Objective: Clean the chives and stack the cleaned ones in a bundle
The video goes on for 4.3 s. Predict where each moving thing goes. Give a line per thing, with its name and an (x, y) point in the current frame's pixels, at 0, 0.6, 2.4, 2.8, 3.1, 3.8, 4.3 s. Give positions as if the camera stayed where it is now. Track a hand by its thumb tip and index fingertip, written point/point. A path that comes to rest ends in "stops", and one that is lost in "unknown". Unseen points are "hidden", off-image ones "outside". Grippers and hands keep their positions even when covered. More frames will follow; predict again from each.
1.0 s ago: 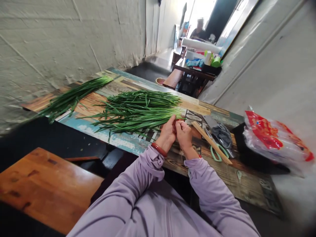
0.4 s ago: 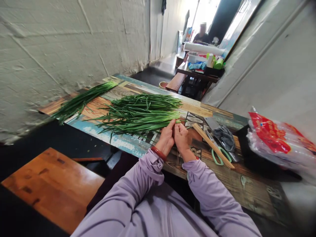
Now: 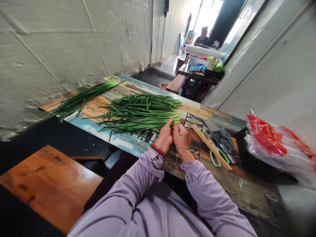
bunch of green chives: (147, 122) (146, 121) (158, 128) (151, 133) (146, 129) (151, 128) (151, 126)
left hand: (174, 119)/(174, 121) (172, 117)/(174, 119) (176, 120)/(172, 122) (176, 130)/(179, 126) (171, 139)/(177, 121) (150, 125)/(159, 120) (162, 121)/(163, 115)

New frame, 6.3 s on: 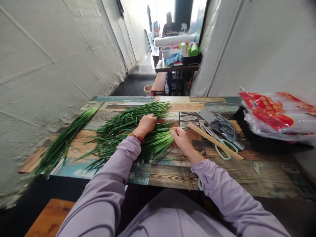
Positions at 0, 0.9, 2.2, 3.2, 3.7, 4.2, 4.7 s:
single chive stalk: (141, 124) (145, 131) (145, 134) stops
left hand: (154, 122)/(155, 124) (167, 126)/(169, 126) (165, 129)/(167, 130) stops

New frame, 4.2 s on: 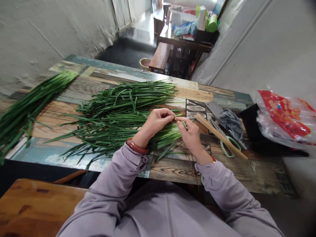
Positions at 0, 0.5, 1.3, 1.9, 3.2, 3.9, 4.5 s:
bunch of green chives: (154, 140) (155, 139) (153, 140) (150, 136) (153, 133) (148, 130) (152, 134)
single chive stalk: hidden hidden hidden hidden (145, 105) (148, 50) (144, 114)
left hand: (177, 118)/(176, 119) (177, 119)/(175, 121) (175, 120)/(174, 123) (168, 113)/(170, 114) (162, 106)/(166, 105) (155, 60)/(169, 48) (165, 114)/(169, 113)

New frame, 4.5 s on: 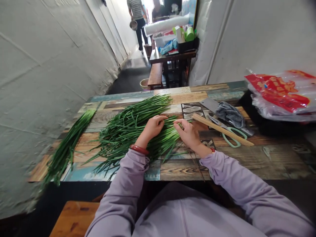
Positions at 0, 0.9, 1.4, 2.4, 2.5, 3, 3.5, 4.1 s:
left hand: (164, 122)/(168, 120) (171, 123)/(173, 124) (171, 122)/(173, 125) (171, 122)/(172, 125) (171, 123)/(173, 125) (171, 123)/(172, 125) (171, 124)/(172, 127) (172, 126)/(174, 128)

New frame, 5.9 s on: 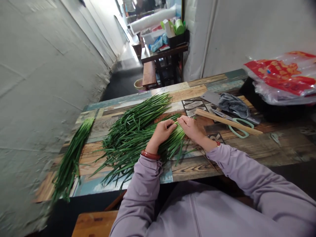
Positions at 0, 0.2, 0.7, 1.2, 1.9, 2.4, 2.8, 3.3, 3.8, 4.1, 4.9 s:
single chive stalk: hidden hidden hidden (142, 121) (145, 125) (154, 127) (155, 132) stops
left hand: (177, 125)/(174, 130) (178, 126)/(176, 130) (176, 125)/(176, 127) (157, 116)/(158, 114) (164, 117)/(164, 117) (174, 119)/(175, 121) (172, 120)/(175, 122) (173, 121)/(176, 122) (173, 122)/(176, 122) (173, 122)/(176, 123) (174, 123)/(178, 125)
right hand: (178, 118)/(183, 125) (179, 119)/(183, 126) (177, 119)/(179, 125) (176, 120)/(176, 125) (177, 120)/(177, 125) (178, 120)/(176, 123) (180, 121)/(177, 123) (179, 122)/(178, 123) (180, 122)/(177, 122) (180, 122)/(176, 123) (180, 122)/(179, 120)

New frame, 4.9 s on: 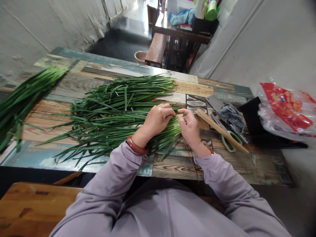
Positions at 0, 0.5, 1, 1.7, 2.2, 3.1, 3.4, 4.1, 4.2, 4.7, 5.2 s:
bunch of green chives: (154, 136) (153, 136) (153, 130) (152, 132) (154, 135) (154, 136) (154, 135) (154, 135) (154, 135) (153, 135) (151, 133)
single chive stalk: hidden hidden (142, 105) (145, 111) (146, 115) (146, 116) (146, 116) (146, 116) (146, 116) (146, 117) hidden
left hand: (172, 115)/(175, 118) (170, 115)/(172, 119) (164, 105)/(167, 103) (166, 107)/(170, 108) (170, 109)/(174, 111) (170, 111)/(174, 113) (169, 111)/(172, 114) (168, 112)/(171, 115) (168, 113)/(171, 115) (168, 113)/(171, 116) (171, 111)/(174, 111)
right hand: (179, 116)/(178, 113) (182, 112)/(177, 113) (182, 111)/(176, 113) (180, 112)/(175, 113) (180, 113)/(176, 113) (181, 114)/(176, 115) (181, 113)/(175, 114) (181, 114)/(176, 111) (180, 114)/(178, 108) (180, 114)/(178, 109) (184, 111)/(178, 111)

